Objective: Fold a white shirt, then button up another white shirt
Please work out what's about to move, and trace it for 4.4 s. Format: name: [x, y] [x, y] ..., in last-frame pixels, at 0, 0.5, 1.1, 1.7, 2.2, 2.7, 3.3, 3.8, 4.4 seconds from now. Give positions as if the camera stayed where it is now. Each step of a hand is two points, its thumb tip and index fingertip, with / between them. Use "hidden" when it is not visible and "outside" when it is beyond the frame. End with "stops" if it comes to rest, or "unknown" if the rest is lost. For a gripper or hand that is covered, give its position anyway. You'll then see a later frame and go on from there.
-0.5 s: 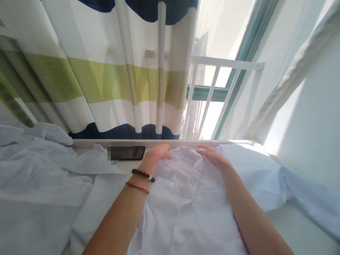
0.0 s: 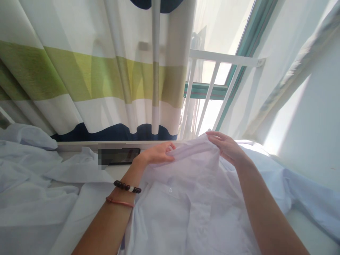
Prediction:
white button-up shirt: [191, 198] [193, 204] [198, 204] [198, 205] [198, 205] [199, 204] [198, 207] stops
left hand: [176, 159]/[176, 152] [178, 150]/[184, 149] [185, 156]/[185, 153] [190, 160]/[189, 157] [188, 155]/[185, 160] [188, 153]/[187, 155] [193, 154]/[193, 156] [192, 153]/[190, 160] [191, 159]/[190, 156]
right hand: [208, 137]/[205, 134] [207, 142]/[205, 147] [214, 139]/[211, 143] [214, 149]/[215, 155] [211, 150]/[212, 153] [212, 147]/[219, 148] [204, 158]/[203, 153] [212, 153]/[214, 161] [206, 155]/[206, 159]

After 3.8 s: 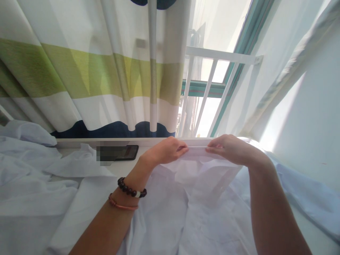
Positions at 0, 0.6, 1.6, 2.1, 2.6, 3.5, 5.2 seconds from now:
left hand: [188, 149]/[186, 156] [187, 154]/[186, 152] [159, 155]/[161, 152] [164, 156]/[164, 155] [176, 155]/[174, 156] [153, 150]/[156, 153] unknown
right hand: [206, 149]/[209, 156] [201, 150]/[202, 155] [198, 142]/[197, 147] [196, 143]/[196, 148] [196, 144]/[196, 149] [192, 143]/[196, 144] [200, 150]/[209, 157]

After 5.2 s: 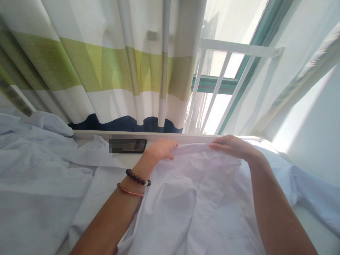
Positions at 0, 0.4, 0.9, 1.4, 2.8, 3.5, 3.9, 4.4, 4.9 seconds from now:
white button-up shirt: [195, 198] [196, 196] [194, 185] [197, 191] [197, 176] [197, 185] [190, 189] [195, 185] [198, 191]
right hand: [209, 146]/[218, 154] [215, 139]/[218, 143] [206, 134]/[203, 133] [199, 167]/[201, 166] [203, 140]/[204, 129] [216, 154]/[217, 156] [184, 217]/[197, 220] [202, 214]/[214, 225] [213, 197]/[228, 208]

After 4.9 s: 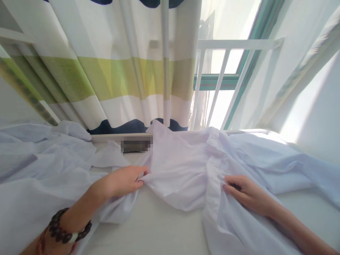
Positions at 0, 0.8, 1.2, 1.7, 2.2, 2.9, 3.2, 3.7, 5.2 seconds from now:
white button-up shirt: [207, 181] [208, 185] [209, 186] [212, 186] [204, 187] [205, 189] [204, 190] [211, 199] [195, 183]
right hand: [222, 185]/[237, 195] [227, 183]/[238, 192] [227, 182]/[241, 192] [257, 160]/[263, 167] [224, 212]/[232, 206] [236, 183]/[241, 184] [227, 215]/[231, 214] [256, 180]/[253, 176] [210, 145]/[210, 137]

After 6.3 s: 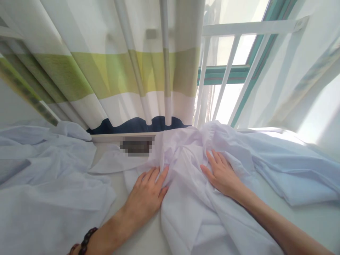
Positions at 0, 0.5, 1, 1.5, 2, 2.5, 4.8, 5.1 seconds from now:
white button-up shirt: [197, 184] [203, 191] [208, 194] [207, 195] [208, 197] [206, 205] [208, 211] [205, 209]
left hand: [166, 187]/[169, 171] [160, 188]/[156, 165] [125, 159]/[137, 151] [139, 183]/[143, 178] [117, 177]/[120, 174] [206, 254]/[186, 229] [187, 253]/[179, 253] [212, 243]/[210, 235]
right hand: [203, 167]/[206, 154] [214, 181]/[213, 161] [219, 187]/[215, 163] [219, 187]/[217, 163] [222, 187]/[216, 163] [233, 194]/[229, 178] [272, 236]/[274, 238] [232, 189]/[268, 225]

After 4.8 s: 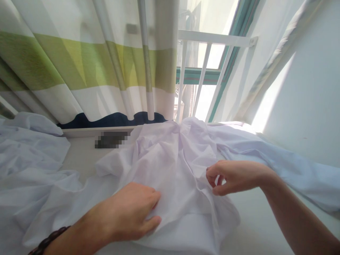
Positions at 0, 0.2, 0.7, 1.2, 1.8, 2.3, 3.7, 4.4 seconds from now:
white button-up shirt: [178, 184] [177, 185] [177, 185] [179, 184] [173, 183] [178, 183] [170, 180] [169, 173]
left hand: [160, 218]/[153, 219] [181, 208]/[180, 204] [179, 220]/[174, 215] unknown
right hand: [220, 192]/[222, 194] [198, 166]/[221, 188] [208, 154]/[215, 161] [235, 129]/[228, 131] [205, 192]/[203, 195] [195, 165]/[208, 185] [177, 177]/[185, 181] [175, 185]/[185, 189]

